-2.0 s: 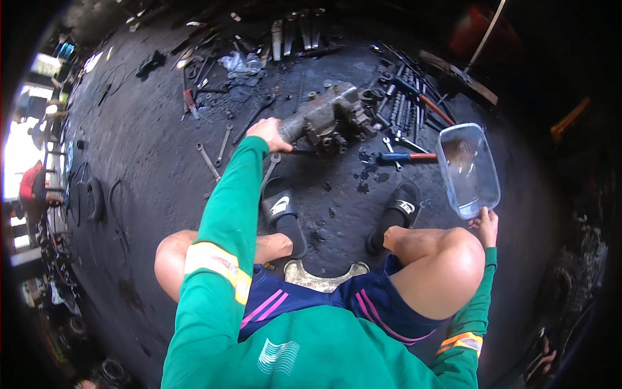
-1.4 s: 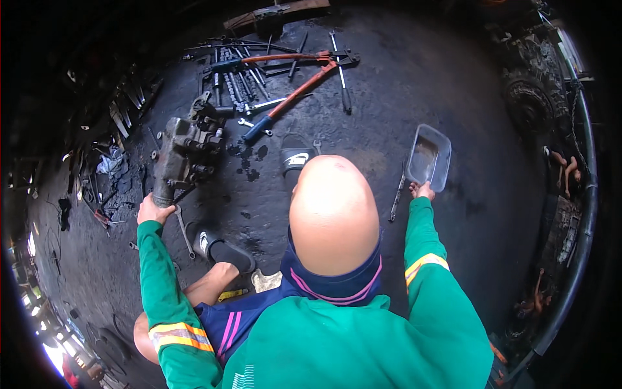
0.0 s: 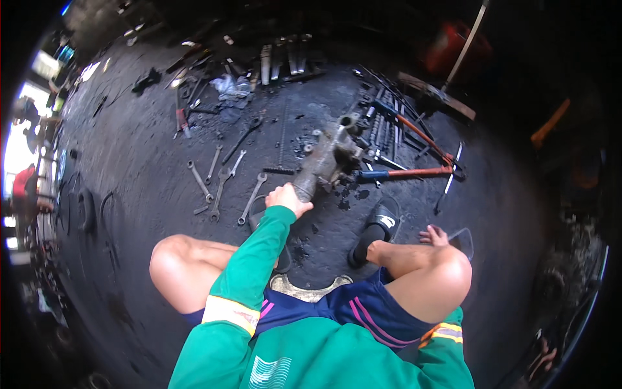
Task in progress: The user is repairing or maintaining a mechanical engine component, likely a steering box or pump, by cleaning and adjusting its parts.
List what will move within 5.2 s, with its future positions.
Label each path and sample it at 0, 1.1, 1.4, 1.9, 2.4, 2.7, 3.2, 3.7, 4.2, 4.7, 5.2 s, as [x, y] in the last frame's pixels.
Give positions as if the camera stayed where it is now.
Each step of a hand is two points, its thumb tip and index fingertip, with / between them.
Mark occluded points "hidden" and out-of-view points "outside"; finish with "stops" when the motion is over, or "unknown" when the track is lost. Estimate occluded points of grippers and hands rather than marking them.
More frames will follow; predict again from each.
metal steering gearbox: [328, 159] [331, 159] [330, 158] [320, 154] [327, 158] [329, 156] [328, 156] [331, 157] [332, 159] [336, 171] [333, 197]
left hand: [310, 203]/[289, 191] [317, 203]/[296, 192] [312, 202]/[291, 190] [303, 196]/[286, 185] [310, 200]/[291, 188] [311, 200]/[292, 188] [311, 200]/[292, 188] [314, 200]/[294, 187] [313, 204]/[294, 195] [316, 216]/[299, 203] [312, 235]/[290, 220]
right hand: [429, 220]/[429, 222] [391, 182]/[397, 173] [386, 179]/[392, 171] [391, 177]/[395, 170] [397, 180]/[404, 174] [401, 181]/[405, 174] [400, 183]/[404, 176] [402, 183]/[404, 174] [416, 120]/[420, 112] [423, 82]/[427, 76] [397, 29]/[405, 18]

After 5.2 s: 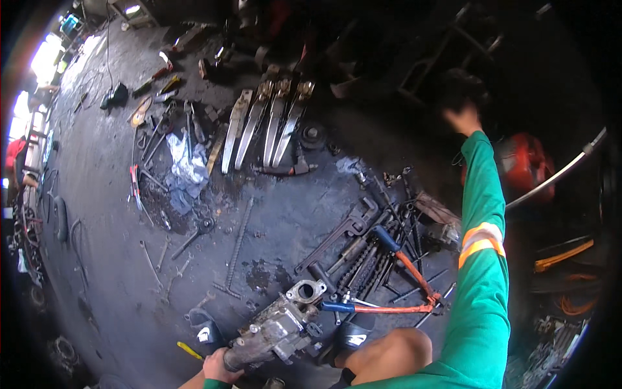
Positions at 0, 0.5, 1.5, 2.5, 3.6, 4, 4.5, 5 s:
metal steering gearbox: [277, 331] [276, 333] [280, 328] [278, 334] [258, 302] [261, 302] [294, 322] [295, 330]
slotted dark metal block: hidden [424, 156] [426, 154] [261, 264] [252, 261] [252, 261] [272, 254] [248, 286]
stained white rag: hidden [440, 140] hidden [301, 280] [520, 159] [395, 354] stops
left hand: [244, 369]/[227, 349] [240, 369]/[225, 349] [248, 365]/[234, 346] [258, 366]/[243, 347] [230, 330]/[225, 311] [233, 318]/[222, 297] [254, 350]/[240, 334] [258, 357]/[246, 341]
right hand: [448, 109]/[466, 93] [440, 161]/[442, 130] [420, 158]/[432, 147] [276, 226]/[263, 217] [499, 259]/[510, 243] [387, 352]/[404, 338] [241, 247]/[253, 230] [234, 284]/[230, 273]

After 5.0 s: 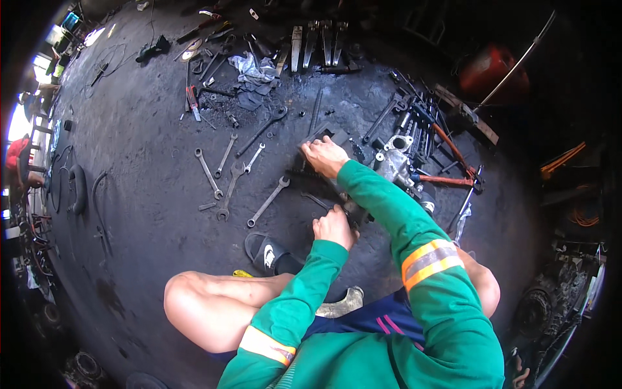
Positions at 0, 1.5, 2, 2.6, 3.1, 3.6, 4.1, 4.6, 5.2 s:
metal steering gearbox: [389, 173] [391, 190] [394, 194] [396, 196] [370, 189] [369, 193] stops
slotted dark metal block: [328, 156] [331, 191] stops
left hand: [352, 230]/[337, 213] [387, 241]/[381, 228] [404, 252]/[382, 240] [402, 256]/[381, 245] [360, 241]/[347, 214] [360, 239]/[353, 231] [366, 240]/[355, 232] [341, 231]/[334, 224] [268, 214]/[260, 212]
right hand: [316, 154]/[310, 144] [314, 242]/[317, 227] [316, 221]/[334, 207] [279, 230]/[290, 208] [316, 231]/[314, 209] [422, 206]/[424, 196] [400, 213]/[402, 204] [404, 221]/[405, 212] [470, 253]/[480, 226]

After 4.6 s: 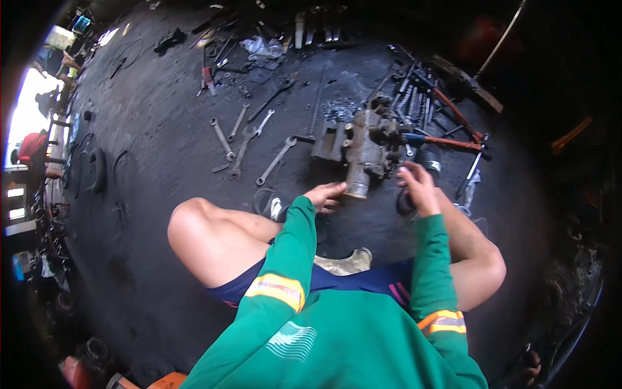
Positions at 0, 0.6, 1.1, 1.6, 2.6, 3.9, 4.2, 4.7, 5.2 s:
short open-end wrench: hidden hidden hidden hidden [397, 105] [391, 170] [388, 168] [370, 129] [368, 124]
left hand: [344, 183]/[340, 182] [277, 175]/[270, 174] [305, 148]/[306, 140] [313, 158]/[313, 162] [343, 137]/[342, 120] [342, 151]/[341, 141] [348, 151]/[348, 143] [351, 128]/[351, 117] [345, 124]/[344, 113]
right hand: [401, 165]/[404, 161] [463, 176]/[471, 150] [488, 191]/[494, 164] [418, 208]/[422, 214] [407, 107]/[397, 104] [382, 163]/[379, 164] [387, 162]/[385, 160] [376, 130]/[380, 123] [368, 128]/[374, 122]

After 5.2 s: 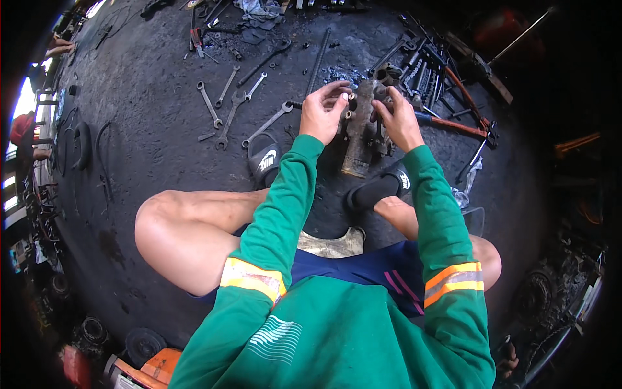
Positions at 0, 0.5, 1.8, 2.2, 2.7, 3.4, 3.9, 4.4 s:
short open-end wrench: [374, 95] [357, 138] [382, 147] [385, 149] [395, 137] [393, 156] [404, 159] [409, 164]
long steel wrench: [230, 119] [230, 119] [230, 119] [230, 119] [230, 119] [230, 119] [230, 119] [235, 102]
left hand: [348, 93]/[348, 80] [347, 134]/[349, 134] [403, 166]/[417, 171] [386, 165]/[396, 165] [387, 169]/[388, 136] [381, 170]/[390, 141] [379, 171]/[388, 146] [381, 175]/[390, 158]
right hand: [374, 100]/[382, 94] [370, 141]/[367, 125] [393, 143]/[398, 138] [390, 145]/[396, 147] [398, 134]/[400, 127] [469, 123]/[469, 98] [339, 81]/[331, 64] [237, 129]/[232, 120]

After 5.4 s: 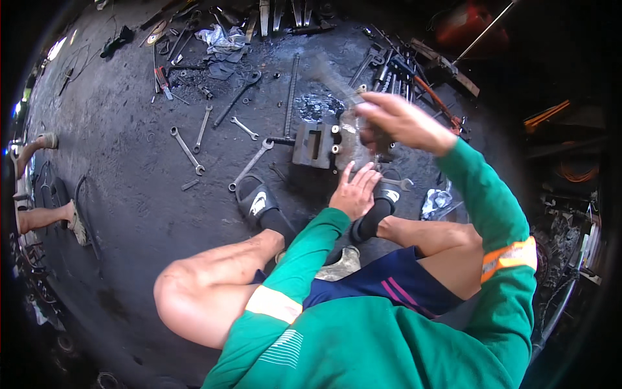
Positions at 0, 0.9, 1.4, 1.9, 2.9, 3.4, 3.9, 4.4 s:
short open-end wrench: [395, 182] [373, 193] [376, 187] [364, 181] [333, 167] [342, 174] [351, 181] [375, 193]
long steel wrench: [342, 89] [399, 166] [405, 148] [440, 184] [487, 226] [506, 245] [476, 165] [469, 168]
left hand: [371, 193]/[378, 172] [355, 196]/[363, 177] [356, 195]/[364, 176] [354, 174]/[355, 166] [331, 160]/[335, 144] [328, 173]/[324, 175] [355, 195]/[350, 178] [378, 196]/[376, 184]
right hand: [363, 109]/[359, 118] [400, 166]/[406, 166] [397, 173]/[401, 170] [433, 199]/[437, 198] [413, 248]/[413, 250] [498, 249]/[493, 246] [474, 195]/[468, 194] [463, 199]/[459, 198]

